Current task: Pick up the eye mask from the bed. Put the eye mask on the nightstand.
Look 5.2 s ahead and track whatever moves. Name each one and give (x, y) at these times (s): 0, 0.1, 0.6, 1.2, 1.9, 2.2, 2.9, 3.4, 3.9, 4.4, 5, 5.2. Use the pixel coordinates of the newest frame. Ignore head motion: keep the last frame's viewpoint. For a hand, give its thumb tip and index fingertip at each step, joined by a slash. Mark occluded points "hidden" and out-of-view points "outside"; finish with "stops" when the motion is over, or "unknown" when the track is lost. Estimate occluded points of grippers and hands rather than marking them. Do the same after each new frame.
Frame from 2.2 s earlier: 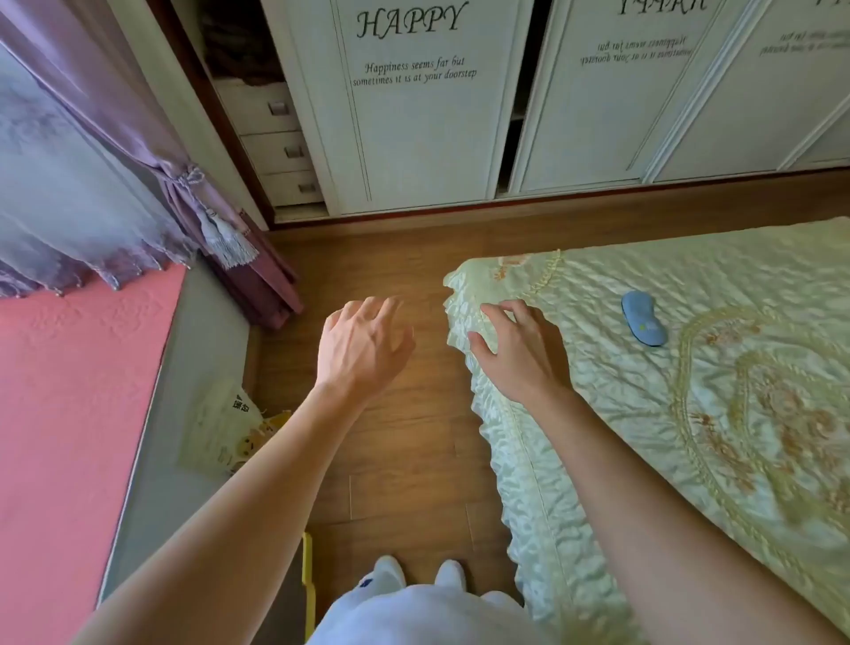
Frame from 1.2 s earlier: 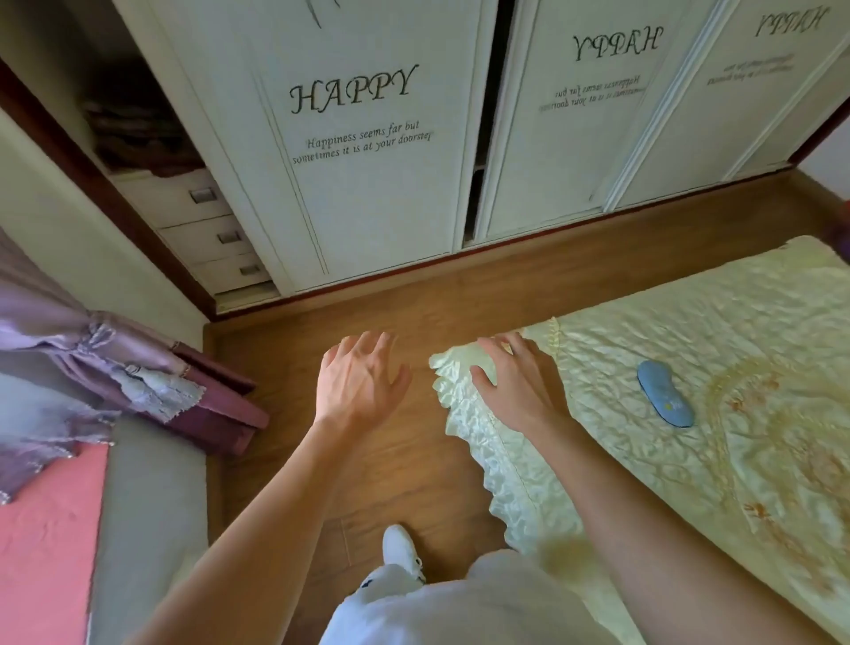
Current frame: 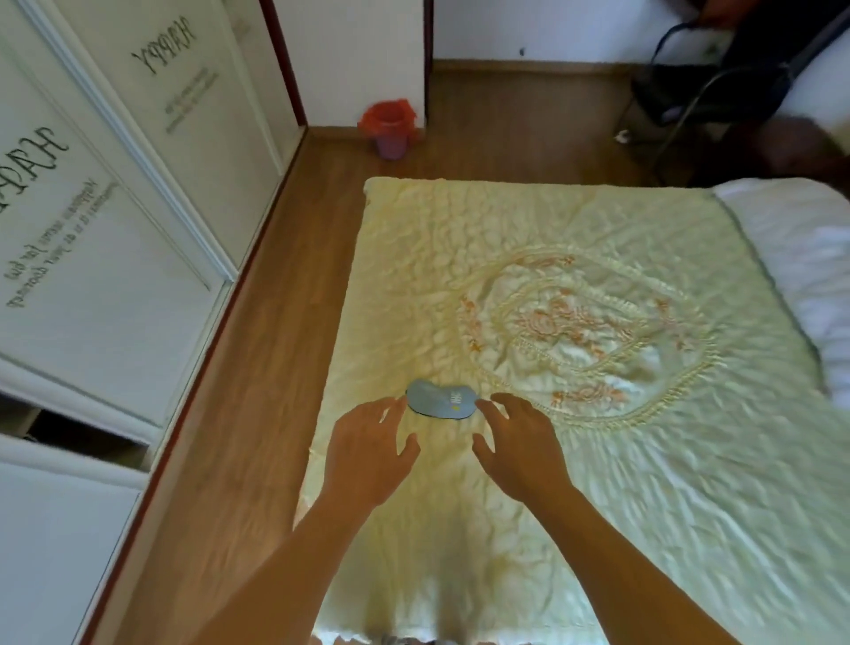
blue eye mask with black backing: (441, 400) (441, 400) (441, 400) (443, 404) (452, 379) (468, 370) (455, 376) (424, 392) (363, 391) (225, 506) outside outside
left hand: (412, 440)/(401, 412) (414, 426)/(405, 400) (417, 424)/(416, 397) (429, 415)/(436, 394) (451, 397)/(457, 389) (474, 385)/(479, 373) (459, 381)/(463, 370) (397, 348)/(442, 365) (371, 383)/(368, 364) (236, 495)/(236, 473) outside outside
right hand: (476, 450)/(482, 416) (476, 434)/(480, 402) (461, 428)/(465, 394) (460, 419)/(459, 401) (465, 374)/(462, 360) (477, 343)/(470, 337) (471, 356)/(455, 329) (478, 393)/(417, 380) (409, 386)/(412, 371) (268, 482)/(262, 482) outside outside

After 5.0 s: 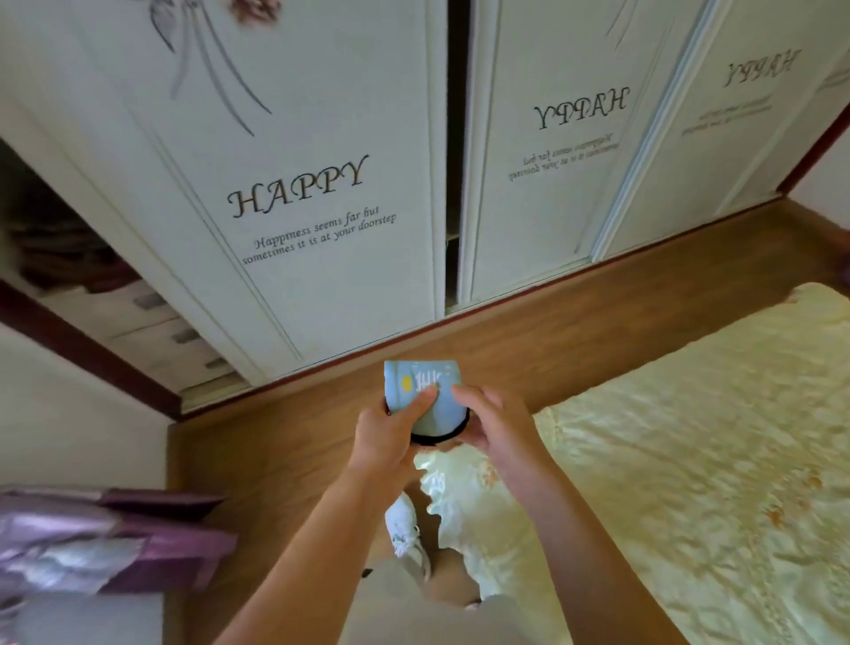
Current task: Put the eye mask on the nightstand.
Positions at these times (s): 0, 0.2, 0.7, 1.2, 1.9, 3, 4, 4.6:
blue eye mask with black backing: (425, 398) (387, 388) (354, 279) (388, 218) (575, 160) (771, 97) outside outside
left hand: (435, 395)/(435, 394) (395, 383)/(396, 383) (356, 270)/(359, 278) (392, 209)/(393, 217) (582, 156)/(578, 165) (778, 92)/(778, 97) outside outside
right hand: (452, 393)/(446, 393) (413, 386)/(410, 387) (379, 281)/(376, 284) (410, 217)/(411, 224) (597, 162)/(594, 167) (788, 104)/(781, 111) outside outside

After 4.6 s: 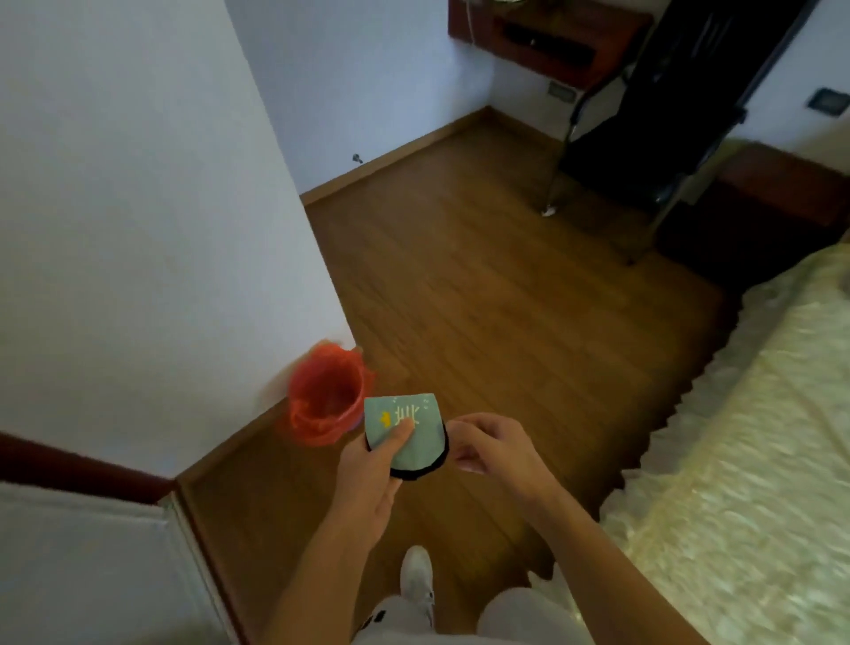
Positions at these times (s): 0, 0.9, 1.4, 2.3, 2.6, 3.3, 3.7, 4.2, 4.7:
blue eye mask with black backing: (405, 434) (707, 239) (798, 180) (844, 84) outside outside outside (810, 129) (785, 166)
left hand: (412, 430)/(404, 420) (716, 237)/(699, 244) (810, 176)/(794, 186) (849, 82)/(835, 90) outside outside outside (811, 130)/(806, 132) (785, 169)/(781, 167)
right hand: (448, 424)/(442, 430) (732, 251)/(716, 263) (818, 190)/(801, 200) outside outside outside outside (828, 145)/(828, 149) (793, 191)/(797, 191)

